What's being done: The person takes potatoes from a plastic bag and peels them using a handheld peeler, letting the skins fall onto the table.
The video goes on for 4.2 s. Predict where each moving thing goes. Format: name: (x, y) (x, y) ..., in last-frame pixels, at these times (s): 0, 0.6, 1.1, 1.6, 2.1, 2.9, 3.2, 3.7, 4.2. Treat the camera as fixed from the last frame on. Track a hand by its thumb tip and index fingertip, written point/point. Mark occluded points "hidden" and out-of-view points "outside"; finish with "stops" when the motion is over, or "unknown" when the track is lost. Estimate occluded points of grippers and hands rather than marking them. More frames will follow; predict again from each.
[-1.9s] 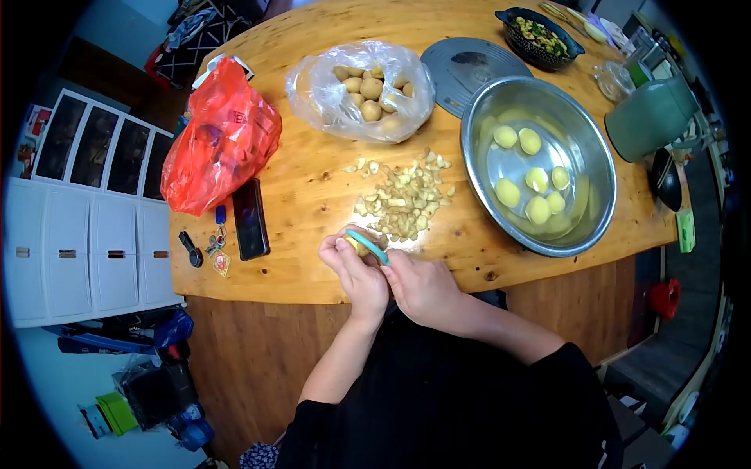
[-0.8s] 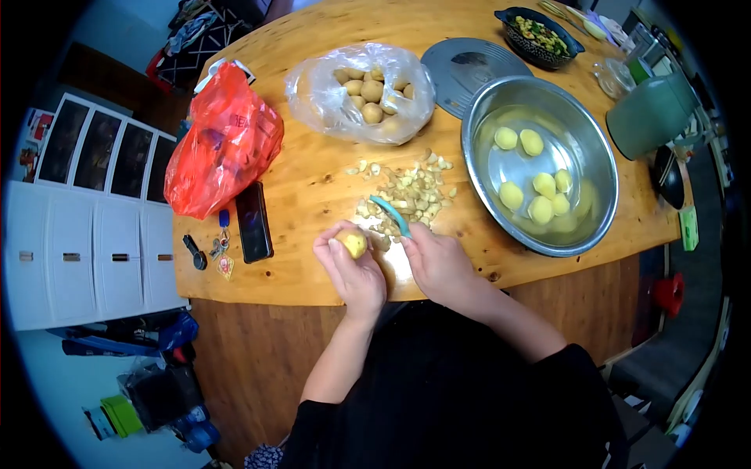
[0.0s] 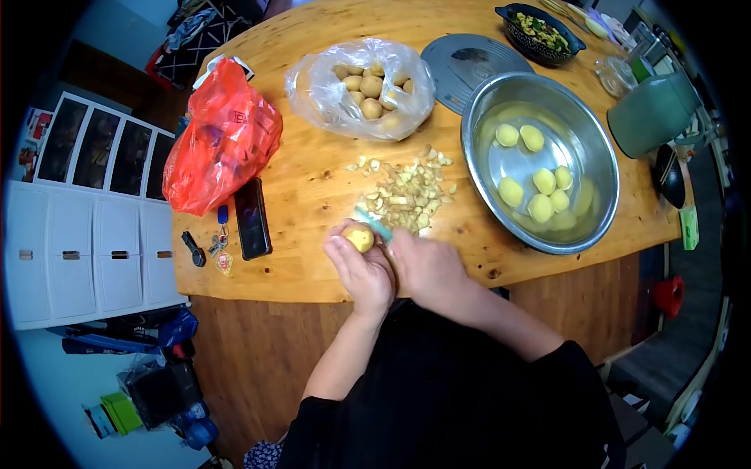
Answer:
teal handheld peeler: (377, 226) (366, 244) (383, 218) (391, 213) (378, 230) (400, 213) (395, 218) (400, 213) (402, 216)
left hand: (332, 238)/(347, 225) (335, 221)/(359, 227) (339, 216)/(358, 222) (341, 221)/(357, 228) (342, 213)/(363, 218) (355, 211)/(365, 215) (377, 216)/(376, 217) (373, 219)/(372, 222) (385, 217)/(382, 222)
right hand: (393, 250)/(404, 248) (386, 259)/(397, 253) (397, 243)/(409, 243) (404, 237)/(416, 237) (392, 254)/(402, 253) (407, 225)/(406, 250) (402, 235)/(404, 259) (410, 231)/(410, 255) (407, 237)/(420, 240)

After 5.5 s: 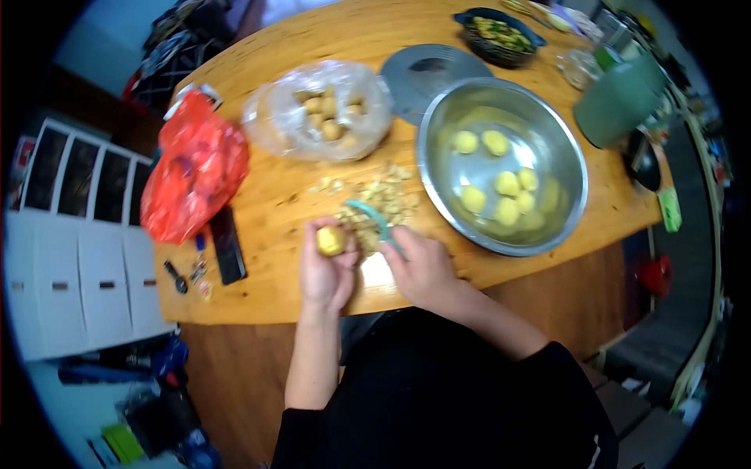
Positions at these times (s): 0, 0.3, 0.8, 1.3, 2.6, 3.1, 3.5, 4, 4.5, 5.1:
teal handheld peeler: (377, 218) (356, 236) (357, 227) (350, 243) (366, 215) (342, 237) (353, 224) (368, 205) (347, 227) (365, 209)
left hand: (303, 222)/(332, 222) (309, 226)/(333, 228) (317, 228)/(332, 233) (313, 226)/(334, 227) (302, 221)/(323, 226) (305, 227)/(326, 230) (303, 221)/(326, 226) (304, 226)/(324, 227) (298, 223)/(322, 221) (301, 221)/(318, 225)
right hand: (381, 245)/(391, 242) (367, 257)/(379, 254) (370, 250)/(383, 250) (361, 262)/(374, 261) (375, 237)/(389, 239) (357, 256)/(370, 256) (362, 247)/(376, 247) (376, 230)/(389, 233) (358, 250)/(373, 250) (374, 233)/(386, 236)

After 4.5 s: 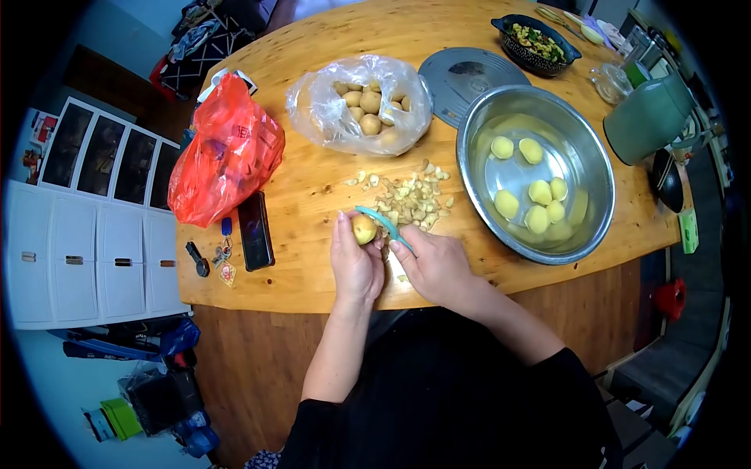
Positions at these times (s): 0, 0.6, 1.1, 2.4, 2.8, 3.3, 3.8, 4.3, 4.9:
teal handheld peeler: (385, 222) (402, 206) (377, 228) (402, 196) (378, 223) (393, 205) (385, 212) (380, 214) (393, 203)
right hand: (394, 245)/(408, 247) (409, 230)/(421, 234) (390, 248)/(404, 247) (411, 223)/(421, 224) (390, 245)/(403, 245) (403, 231)/(413, 232) (398, 235)/(410, 235) (392, 239)/(405, 239) (402, 231)/(414, 232)

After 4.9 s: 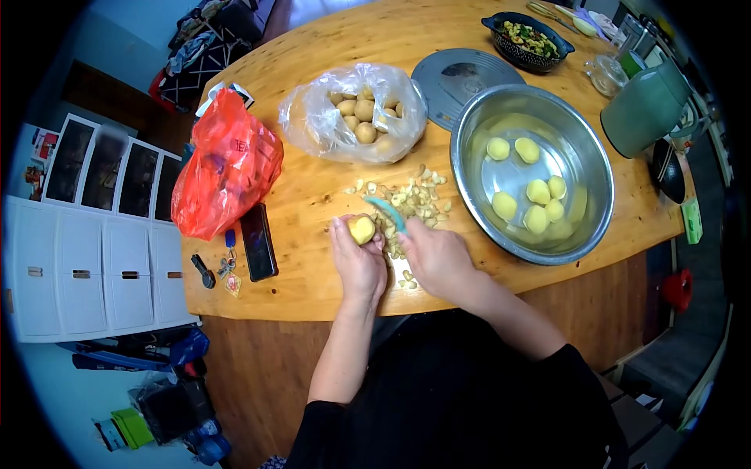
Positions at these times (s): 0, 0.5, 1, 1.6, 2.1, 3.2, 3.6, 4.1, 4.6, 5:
teal handheld peeler: (390, 211) (400, 201) (381, 227) (398, 207) (370, 233) (406, 202) (378, 229) (390, 215) (405, 201) (407, 219)
left hand: (332, 219)/(352, 215) (336, 220)/(353, 218) (335, 217)/(358, 218) (342, 215)/(358, 217) (340, 216)/(366, 222) (350, 213)/(363, 218) (350, 211)/(361, 218) stops
right hand: (399, 238)/(412, 238) (409, 226)/(420, 227) (397, 247)/(409, 245) (409, 228)/(420, 229) (389, 253)/(402, 250) (414, 222)/(425, 223) (396, 249)/(408, 248) (402, 239)/(415, 239) (416, 226)/(428, 227) (410, 222)/(411, 243)

